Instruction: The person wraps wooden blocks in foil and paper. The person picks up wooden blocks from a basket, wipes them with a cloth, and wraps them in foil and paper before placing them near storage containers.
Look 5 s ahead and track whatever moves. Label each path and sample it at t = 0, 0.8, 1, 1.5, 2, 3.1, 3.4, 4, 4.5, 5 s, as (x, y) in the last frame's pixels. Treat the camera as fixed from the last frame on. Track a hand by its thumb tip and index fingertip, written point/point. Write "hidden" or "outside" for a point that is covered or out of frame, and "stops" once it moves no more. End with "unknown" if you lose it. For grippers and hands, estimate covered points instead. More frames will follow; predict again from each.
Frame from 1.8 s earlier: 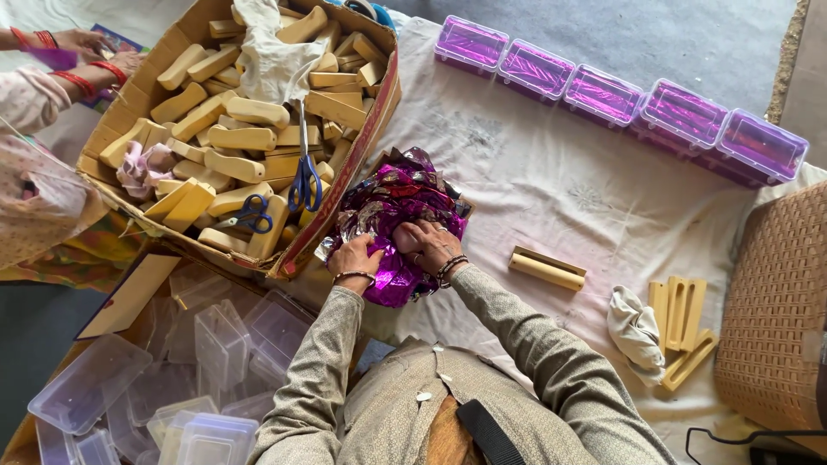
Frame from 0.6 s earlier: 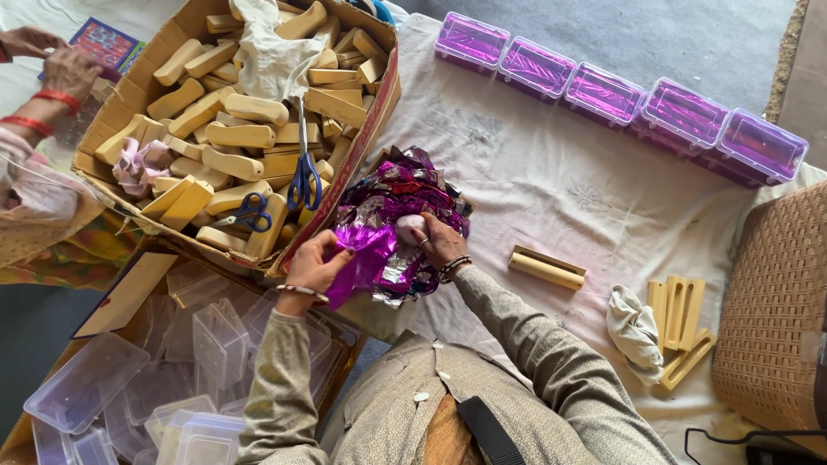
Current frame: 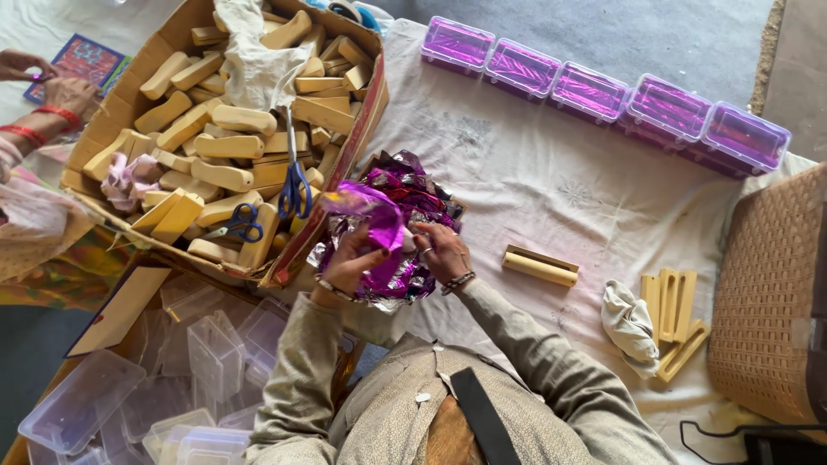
purple and silver foil sheet: (372, 220) (482, 219) (486, 219) (520, 225) (517, 237) (524, 233) (524, 230) (537, 231) (530, 224) (527, 223)
pair of slotted wooden blocks: (540, 266) (516, 252) (533, 255) (533, 239) (545, 241) (576, 261) (536, 236) (523, 247) (527, 255) hidden
pale pink stone: (407, 240) (393, 228) stops
left hand: (383, 250)/(388, 236) (489, 261)/(488, 256) (487, 265)/(488, 257) (524, 286)/(525, 256) (484, 303)/(496, 274) (508, 297)/(523, 272) (516, 299)/(524, 273) (491, 265)/(501, 256) (502, 253)/(506, 248) (508, 239)/(505, 237)
right hand: (414, 240)/(419, 224) (524, 271)/(535, 239) (535, 277)/(545, 259) (535, 257)/(550, 246) (539, 264)/(557, 249) (558, 260)/(575, 251) (538, 256)/(552, 241) (537, 271)/(541, 251) (533, 271)/(534, 253) (535, 259)/(541, 247)

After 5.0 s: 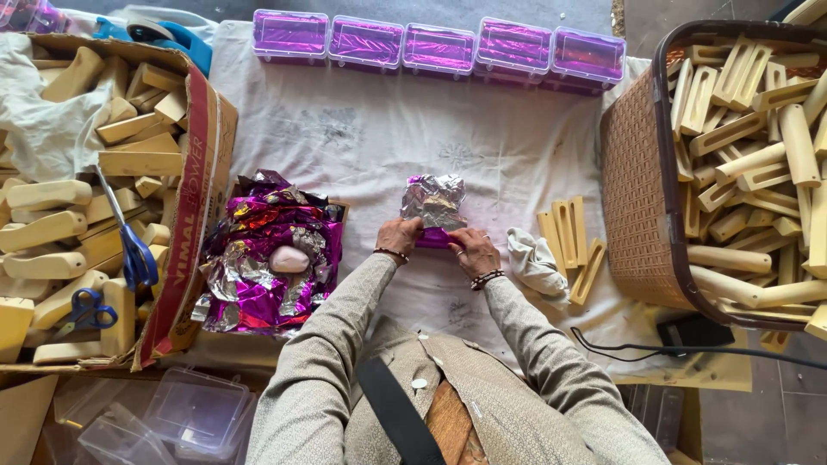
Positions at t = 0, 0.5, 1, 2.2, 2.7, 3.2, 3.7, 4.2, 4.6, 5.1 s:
purple and silver foil sheet: (434, 211) (431, 211) (430, 212) (426, 226) (428, 229) (428, 228) (429, 223) (430, 229) stops
left hand: (422, 231)/(418, 229) (425, 235)/(427, 234) (420, 243)/(426, 230) (415, 261)/(415, 239) (412, 256)/(413, 237) (413, 251)/(413, 244) (406, 242)/(415, 224) (416, 253)/(416, 235) (412, 244)/(415, 233) (410, 244)/(414, 228)

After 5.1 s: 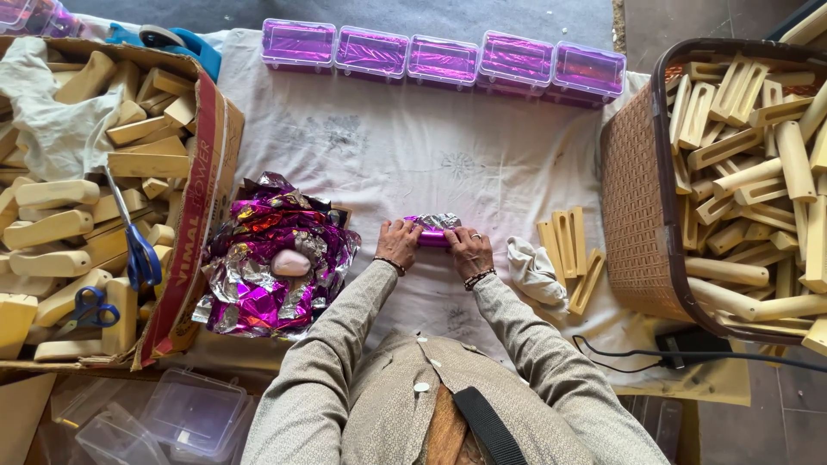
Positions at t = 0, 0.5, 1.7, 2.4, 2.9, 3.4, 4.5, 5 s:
left hand: (415, 244)/(419, 228) (410, 232)/(399, 227) (427, 249)/(423, 238) (418, 242)/(423, 236) (416, 244)/(422, 237) (416, 242)/(424, 234) (431, 249)/(428, 225) (421, 239)/(430, 229)
right hand: (448, 250)/(446, 231) (454, 248)/(445, 238) (455, 247)/(448, 236) (453, 230)/(462, 214) (460, 226)/(466, 219) (458, 229)/(459, 221) (456, 237)/(451, 230) (459, 251)/(455, 231)

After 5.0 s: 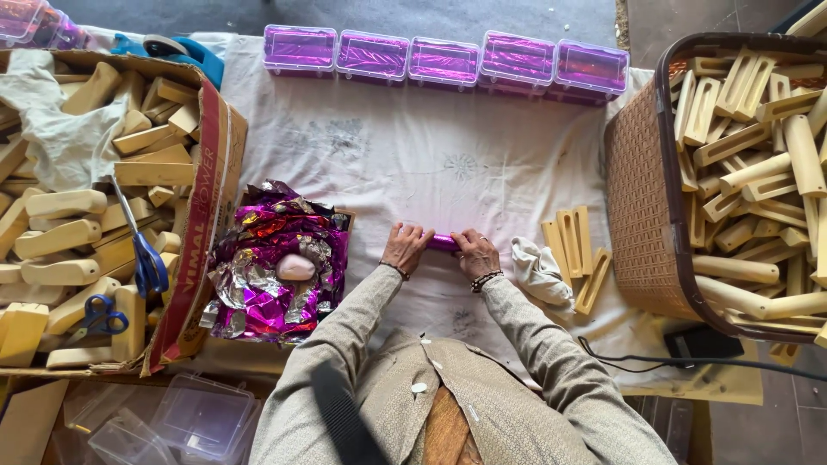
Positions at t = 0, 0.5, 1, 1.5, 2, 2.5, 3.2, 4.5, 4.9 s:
purple and silver foil sheet: (441, 242) (437, 255) (440, 236) (433, 231) (445, 249) (579, 165) (587, 162) (590, 173) (590, 173)
pair of slotted wooden blocks: hidden hidden (443, 238) (435, 234) (447, 251) (579, 169) (586, 164) (590, 177) (590, 177)
pair of slotted wooden blocks: (575, 242) (575, 242) (575, 242) (575, 242) (575, 242) (575, 242) (575, 242) (575, 227) (560, 211)
left hand: (420, 242)/(428, 232) (417, 257)/(425, 243) (428, 243)/(418, 206) (434, 234)/(432, 219) (424, 229)/(418, 217) (393, 249)/(395, 246) stops
right hand: (457, 254)/(453, 234) (459, 266)/(452, 249) (465, 251)/(456, 246) (456, 253)/(446, 236) (464, 271)/(458, 246) (579, 191)/(580, 183) (589, 190)/(596, 184) (570, 242)/(585, 240) (555, 229)/(569, 227)

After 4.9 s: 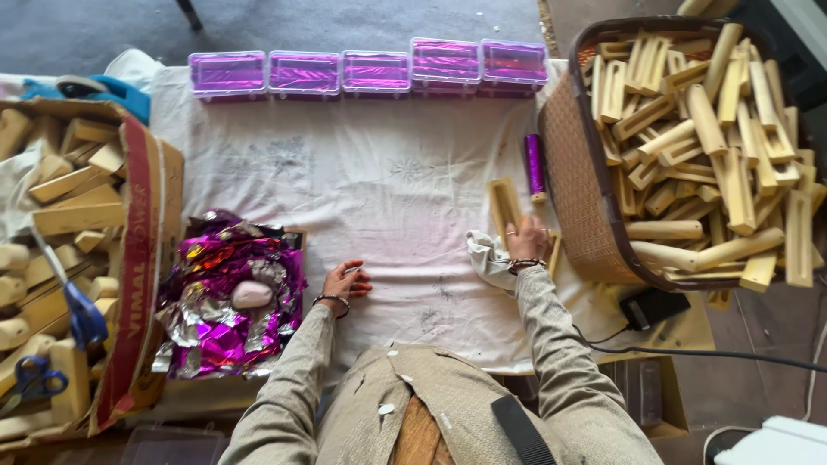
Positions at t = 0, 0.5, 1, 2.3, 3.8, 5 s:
pale pink stone: (251, 294) (251, 294) (251, 294) (232, 281) (228, 279) (274, 269)
pair of slotted wooden blocks: (505, 209) (397, 259) (404, 257) stops
purple and silver foil sheet: hidden hidden hidden (266, 299) (264, 281) (354, 253)
left hand: (358, 271)/(360, 262) (355, 270)/(355, 262) (336, 276)/(338, 270) (221, 284)/(221, 276) (203, 284)/(211, 276) (296, 270)/(278, 247)
right hand: (507, 227)/(521, 223) (426, 251)/(428, 237) (439, 267)/(441, 261) (289, 291)/(272, 284) (289, 269)/(290, 270) (400, 250)/(396, 251)

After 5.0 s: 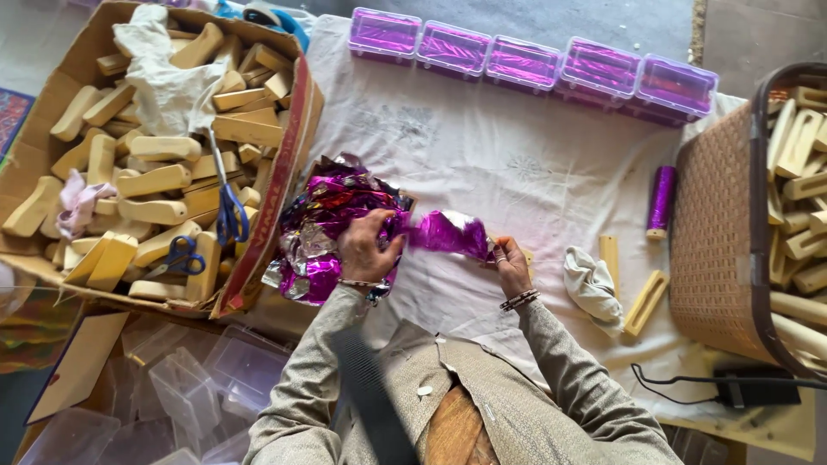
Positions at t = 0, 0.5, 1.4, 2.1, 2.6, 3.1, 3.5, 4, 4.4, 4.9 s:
pale pink stone: (368, 230) (347, 239) stops
pair of slotted wooden blocks: (507, 254) (507, 254) (533, 240) (545, 244) (545, 244) (545, 244) (537, 237) (539, 226) (486, 237) (493, 237)
purple and silver foil sheet: (448, 235) (460, 255) (469, 232) (481, 227) (481, 224) (482, 222) (482, 226) stops
left hand: (400, 237)/(390, 211) (464, 304)/(469, 261) (458, 267)/(468, 241) (457, 228)/(459, 207) (498, 220)/(507, 198) (496, 252)/(496, 221) (476, 263)/(479, 234) (472, 268)/(487, 262) (471, 279)/(483, 265) (472, 251)/(468, 236)
right hand: (496, 244)/(491, 244) (494, 270)/(496, 267) (522, 262)/(545, 233) (474, 271)/(480, 241) (478, 273)/(484, 242) (486, 268)/(487, 243) (525, 256)/(536, 242) (526, 244)/(556, 218) (486, 256)/(502, 223) (499, 250)/(511, 230)

